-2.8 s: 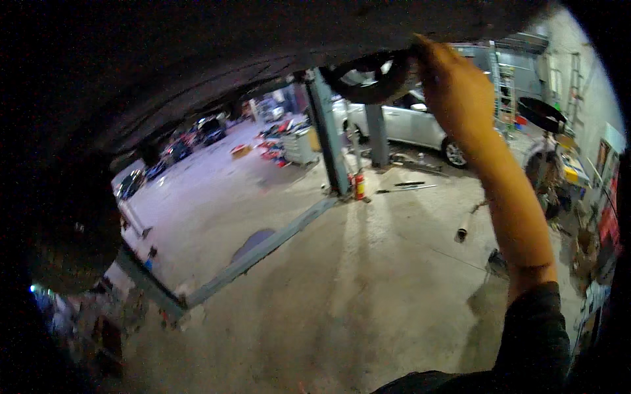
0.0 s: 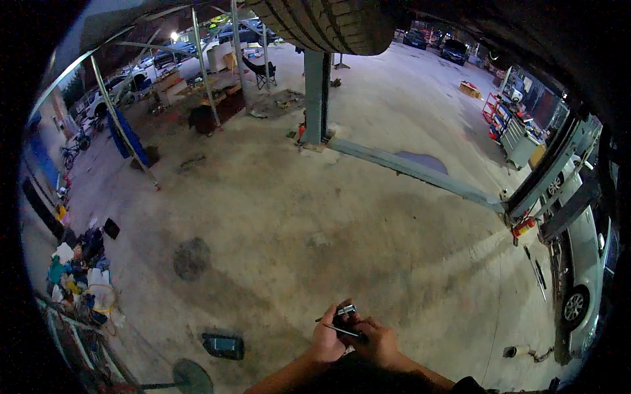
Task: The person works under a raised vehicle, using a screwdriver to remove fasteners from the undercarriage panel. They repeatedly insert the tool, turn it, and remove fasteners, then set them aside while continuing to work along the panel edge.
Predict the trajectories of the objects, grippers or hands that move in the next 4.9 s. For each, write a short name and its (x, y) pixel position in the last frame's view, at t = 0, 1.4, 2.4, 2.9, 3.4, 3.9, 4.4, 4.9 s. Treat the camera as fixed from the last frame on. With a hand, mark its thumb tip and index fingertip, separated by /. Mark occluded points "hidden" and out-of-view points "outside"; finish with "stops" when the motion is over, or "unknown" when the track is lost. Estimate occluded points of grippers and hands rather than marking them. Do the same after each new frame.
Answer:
green-handled screwdriver: (351, 334) (481, 334) hidden hidden hidden hidden hidden hidden
metal socket wrench: (337, 313) (450, 203) hidden hidden (573, 130) (583, 138) (593, 153) (583, 140)
left hand: (332, 305)/(349, 303) (483, 202)/(475, 203) unknown
right hand: (352, 339)/(356, 328) (471, 311)/(483, 310) unknown

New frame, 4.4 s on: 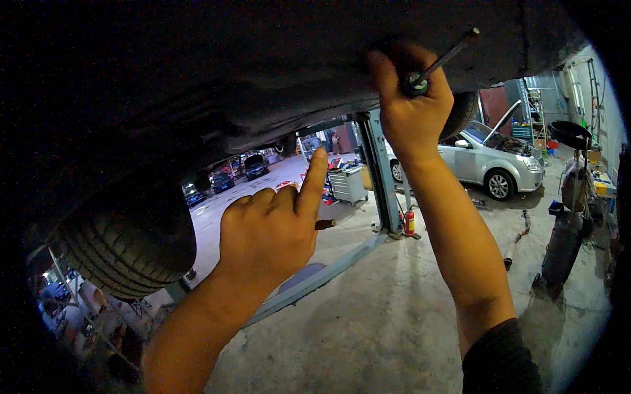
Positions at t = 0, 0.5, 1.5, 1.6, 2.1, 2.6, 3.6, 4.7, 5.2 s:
green-handled screwdriver: (430, 71) (419, 69) (404, 71) (402, 65) (387, 70) (407, 51) (442, 106) (450, 107) (451, 109)
metal socket wrench: (321, 225) (308, 229) (291, 236) (292, 236) (339, 159) (343, 136) (350, 127) (365, 126) (365, 127)
left hand: (296, 209)/(322, 148) (290, 212)/(307, 155) (276, 220)/(295, 162) (277, 220)/(296, 161) (320, 147)/(350, 78) (333, 134)/(349, 63) (344, 122)/(355, 57) (355, 129)/(351, 57) (356, 131)/(353, 57)
right hand: (372, 57)/(385, 56) (372, 64)/(386, 59) (373, 56)/(384, 57) (370, 56)/(380, 57) (363, 69)/(379, 59) (367, 59)/(387, 65) (461, 139)/(469, 108) (462, 136)/(475, 110) (463, 136)/(476, 110)

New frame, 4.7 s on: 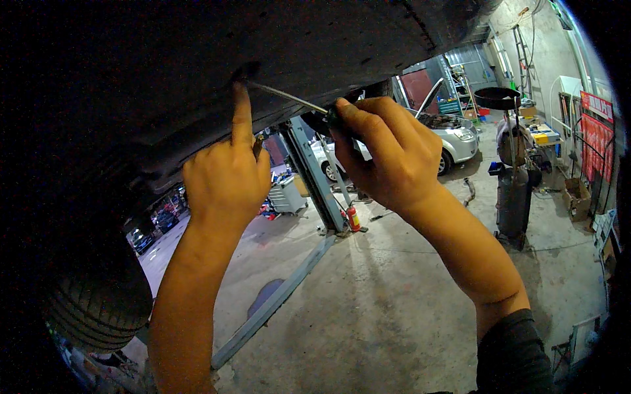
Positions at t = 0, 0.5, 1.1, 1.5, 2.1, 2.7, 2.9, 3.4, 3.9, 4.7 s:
green-handled screwdriver: (321, 110) (323, 111) (326, 108) (328, 110) (332, 105) (326, 93) (320, 103) (328, 93) (321, 89) (329, 87)
metal socket wrench: (257, 146) (256, 146) (257, 146) (257, 145) (285, 180) hidden hidden hidden hidden hidden
small dark screw: (246, 81) (248, 81) (247, 79) (248, 84) (249, 69) (258, 66) (263, 62) (262, 65) (261, 64) hidden
left hand: (251, 150)/(233, 86) (251, 152)/(235, 86) (254, 147)/(241, 85) (254, 152)/(236, 88) (278, 175)/(258, 113) (284, 353)/(270, 329) (300, 380)/(290, 361) outside/(304, 385) outside/(304, 393) outside
right hand: (341, 133)/(345, 106) (342, 133)/(346, 106) (348, 129)/(351, 103) (348, 133)/(351, 108) (345, 117)/(359, 101) (353, 118)/(353, 93) (335, 131)/(343, 112) (348, 111)/(353, 89) (348, 113)/(346, 87) (340, 111)/(347, 79)

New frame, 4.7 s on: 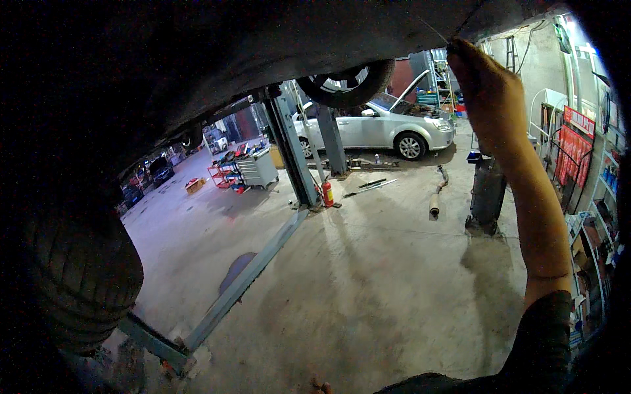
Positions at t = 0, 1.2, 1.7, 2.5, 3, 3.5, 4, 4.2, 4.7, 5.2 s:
green-handled screwdriver: (447, 42) (440, 46) (449, 206) (443, 256) (433, 203) (435, 129) (428, 76) (425, 61) (415, 50) (415, 51)
metal socket wrench: hidden hidden (367, 331) (441, 257) (424, 223) (398, 135) (405, 69) stops
small dark screw: hidden hidden hidden hidden hidden hidden (426, 78) (422, 62) (411, 47) hidden
left hand: (330, 386)/(318, 378) (332, 376)/(333, 369) (368, 320)/(379, 304) (439, 248)/(445, 239) (422, 220)/(427, 213) (401, 132)/(398, 125) (397, 56)/(412, 48) stops
right hand: (457, 61)/(458, 42) (450, 48)/(442, 67) (449, 221)/(455, 209) (451, 261)/(450, 254) (435, 208)/(435, 205) (431, 133)/(434, 131) (427, 81)/(428, 78) (423, 66)/(422, 63) (413, 51)/(409, 49) (411, 51)/(410, 48)

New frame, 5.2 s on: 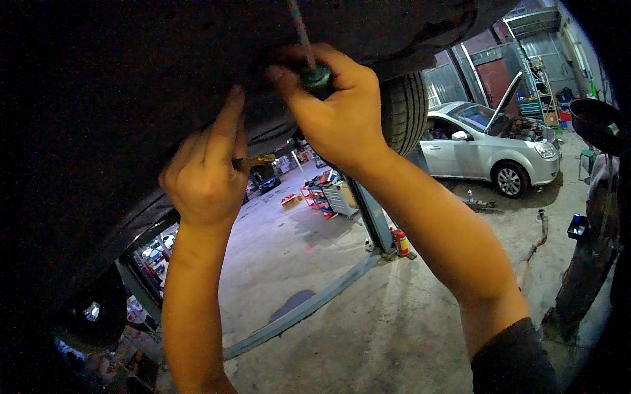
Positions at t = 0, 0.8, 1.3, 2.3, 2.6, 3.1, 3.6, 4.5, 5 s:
green-handled screwdriver: (311, 61) (307, 78) (278, 84) (392, 86) (406, 108) (374, 118) (346, 105) (324, 36) (362, 26)
metal socket wrench: (252, 162) (254, 165) (250, 166) (260, 176) (256, 161) (255, 157) (279, 142) hidden hidden
small dark screw: hidden hidden hidden hidden (274, 93) (252, 124) (245, 106) (255, 52) (273, 40)
left hand: (232, 123)/(241, 87) (224, 141)/(241, 92) (226, 141)/(243, 90) (273, 135)/(251, 102) (288, 128)/(290, 114) (282, 122)/(284, 111) (306, 113)/(295, 93) (311, 276)/(322, 264) (341, 382)/(344, 387)
right hand: (273, 79)/(281, 66) (271, 80)/(279, 67) (272, 81)/(276, 71) (423, 122)/(435, 50) (454, 120)/(424, 86) (410, 124)/(393, 89) (416, 133)/(371, 100) (368, 58)/(355, 29) (393, 43)/(406, 23)

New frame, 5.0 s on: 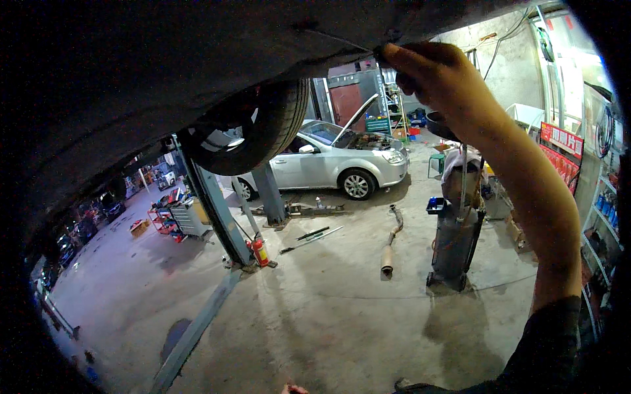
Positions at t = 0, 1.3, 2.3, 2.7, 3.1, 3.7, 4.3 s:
green-handled screwdriver: (371, 51) (372, 52) (372, 60) (373, 60) (376, 43) (364, 59) (360, 60)
metal socket wrench: hidden hidden (270, 374) (252, 386) outside hidden (244, 380)
left hand: (286, 385)/(292, 387) outside/(311, 389) (278, 373)/(285, 375) outside unknown
right hand: (387, 66)/(390, 59) (381, 68)/(389, 48) (389, 70)/(384, 52) (386, 73)/(386, 49) (392, 60)/(385, 38) (368, 62)/(367, 54) (367, 67)/(366, 53)

